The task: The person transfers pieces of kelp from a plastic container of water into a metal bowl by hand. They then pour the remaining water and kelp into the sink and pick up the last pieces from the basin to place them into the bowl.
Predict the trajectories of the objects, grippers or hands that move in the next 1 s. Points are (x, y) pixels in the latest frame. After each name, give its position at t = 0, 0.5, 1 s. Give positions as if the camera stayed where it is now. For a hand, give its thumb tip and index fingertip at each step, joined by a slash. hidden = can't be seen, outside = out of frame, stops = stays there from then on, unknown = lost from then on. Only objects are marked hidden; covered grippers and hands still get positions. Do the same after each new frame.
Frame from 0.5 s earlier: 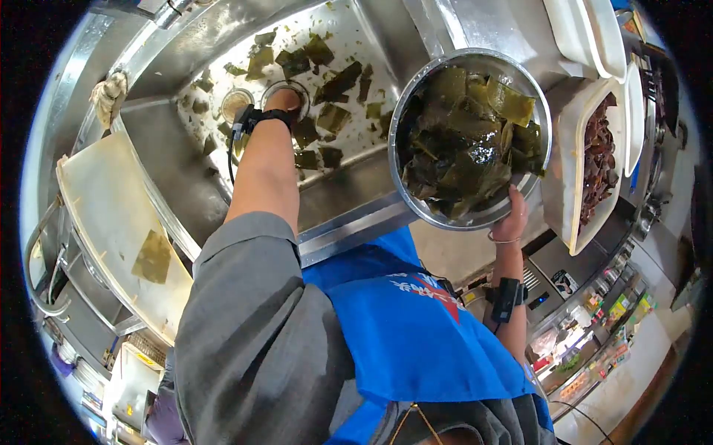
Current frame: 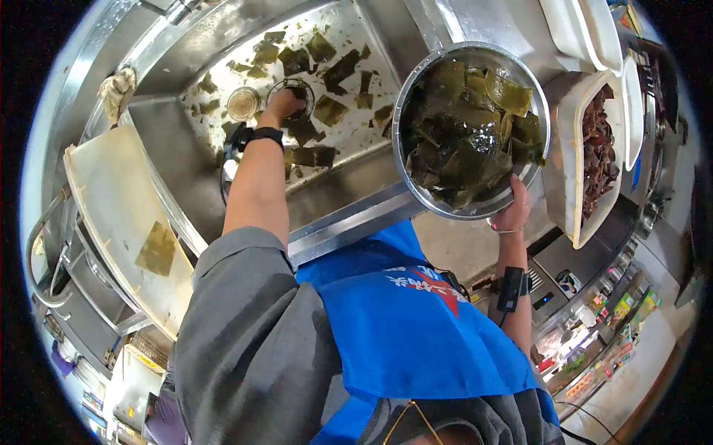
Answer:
handful of green kelp scraps: (296, 96) (255, 142) (248, 215)
left hand: (299, 103)/(293, 96) (261, 139)/(243, 128) (251, 210)/(247, 193)
right hand: (494, 189)/(512, 174) (516, 177)/(513, 172) (509, 142)/(510, 138)

